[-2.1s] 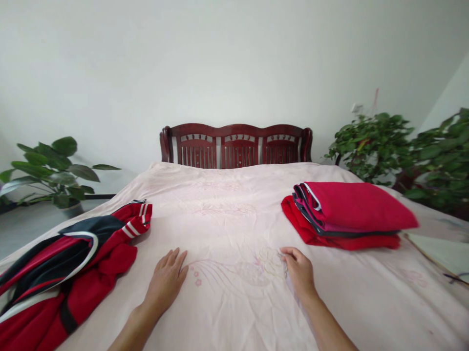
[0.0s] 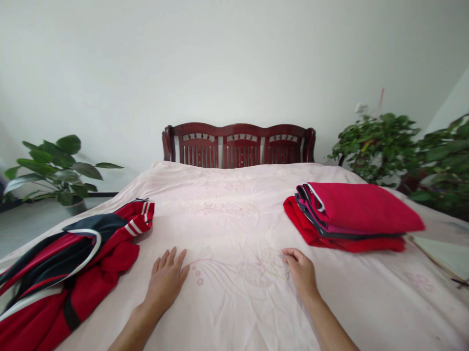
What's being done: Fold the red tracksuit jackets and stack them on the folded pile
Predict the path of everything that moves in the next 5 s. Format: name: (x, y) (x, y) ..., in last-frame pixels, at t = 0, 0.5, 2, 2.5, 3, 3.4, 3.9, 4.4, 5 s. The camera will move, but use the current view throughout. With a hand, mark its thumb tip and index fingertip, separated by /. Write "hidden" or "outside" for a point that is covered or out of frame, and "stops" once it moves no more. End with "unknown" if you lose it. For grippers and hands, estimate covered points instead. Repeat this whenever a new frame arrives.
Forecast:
red and navy tracksuit jacket with blue badge: (360, 207) (360, 207) (360, 207) (360, 207) (360, 207) (360, 207) (360, 207) (359, 207) (268, 271)
right hand: (288, 256)/(282, 252) (287, 256)/(282, 253) (287, 256)/(282, 253) (287, 256)/(282, 252) (284, 257)/(282, 247) (298, 261)/(299, 249) (332, 225)/(337, 207) (324, 202)/(330, 197) (274, 221)/(271, 217)

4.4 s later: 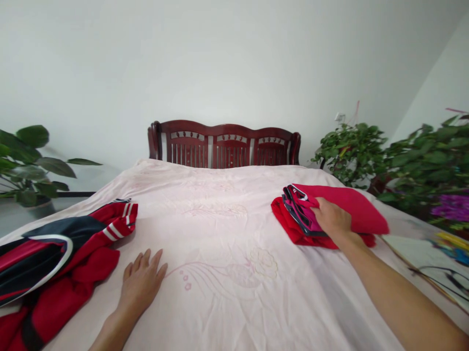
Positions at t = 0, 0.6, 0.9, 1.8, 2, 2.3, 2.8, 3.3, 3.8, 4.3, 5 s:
red and navy tracksuit jacket with blue badge: (339, 208) (257, 271) (258, 271) (210, 294) (208, 293) (200, 296) (191, 291) (193, 293) (239, 276) (229, 277) (218, 267)
right hand: (309, 203)/(314, 198) (263, 222)/(260, 217) (274, 249)/(278, 236) (239, 245)/(233, 239) (232, 275)/(231, 253) (234, 279)/(229, 260) (270, 253)/(273, 241) (250, 248)/(248, 241) (238, 211)/(238, 201) (258, 280)/(253, 256) (287, 236)/(285, 226)

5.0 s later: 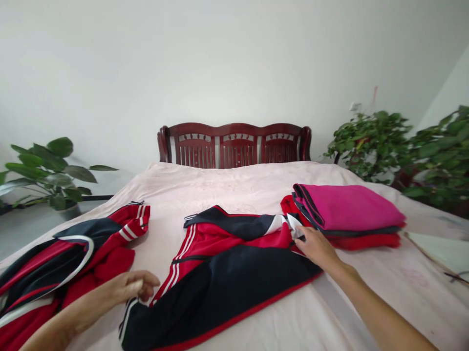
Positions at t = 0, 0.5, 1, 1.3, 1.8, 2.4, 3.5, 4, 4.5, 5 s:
red and navy tracksuit jacket with blue badge: (227, 268) (232, 261) (215, 243) (221, 243) (220, 262) (219, 267) stops
left hand: (149, 288)/(155, 285) (203, 228)/(199, 233) unknown
right hand: (298, 236)/(295, 226) (286, 225)/(293, 215) (277, 210)/(274, 206) (261, 245)/(255, 239) (302, 274)/(297, 280) (299, 270)/(294, 274) (299, 269)/(292, 270) (299, 268)/(291, 269) (299, 268)/(292, 270) (305, 257)/(298, 247)

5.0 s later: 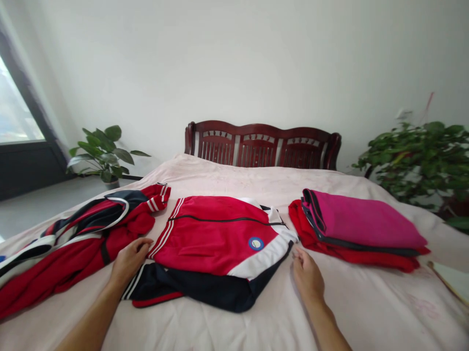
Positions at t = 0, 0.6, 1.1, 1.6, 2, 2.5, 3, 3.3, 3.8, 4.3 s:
red and navy tracksuit jacket with blue badge: (216, 245) (216, 244) (223, 249) (228, 251) (226, 250) (228, 242) (229, 246) (226, 243) stops
left hand: (148, 245)/(152, 242) (153, 243)/(155, 245) (158, 256)/(164, 240) (176, 218)/(176, 216) (192, 203)/(187, 199) (174, 237)/(184, 234) (172, 255)/(184, 253) (168, 254)/(181, 252) (176, 209)/(174, 208) (184, 200)/(179, 196)
right hand: (299, 257)/(295, 248) (296, 240)/(299, 235) (310, 243)/(310, 248) (290, 221)/(289, 226) (240, 201)/(243, 198) (253, 206)/(249, 206) (228, 203)/(230, 198) (226, 202)/(228, 201) unknown

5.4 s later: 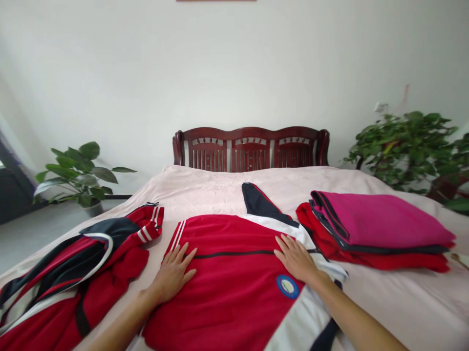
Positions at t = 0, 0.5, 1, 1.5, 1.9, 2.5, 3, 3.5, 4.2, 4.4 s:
red and navy tracksuit jacket with blue badge: (238, 274) (236, 285) (238, 297) (240, 297) (239, 292) (238, 301) (242, 289) (228, 280) (245, 287) (246, 286)
left hand: (193, 268)/(196, 250) (177, 299)/(184, 274) outside outside outside/(168, 344) outside (186, 290)/(175, 291) (239, 274)/(234, 259) outside/(196, 318) outside/(167, 350)
right hand: (276, 252)/(276, 237) (268, 282)/(264, 262) outside outside outside (313, 338)/(299, 321) (292, 338)/(278, 307) (311, 285)/(305, 263) (340, 308)/(326, 295) (335, 310)/(325, 306)

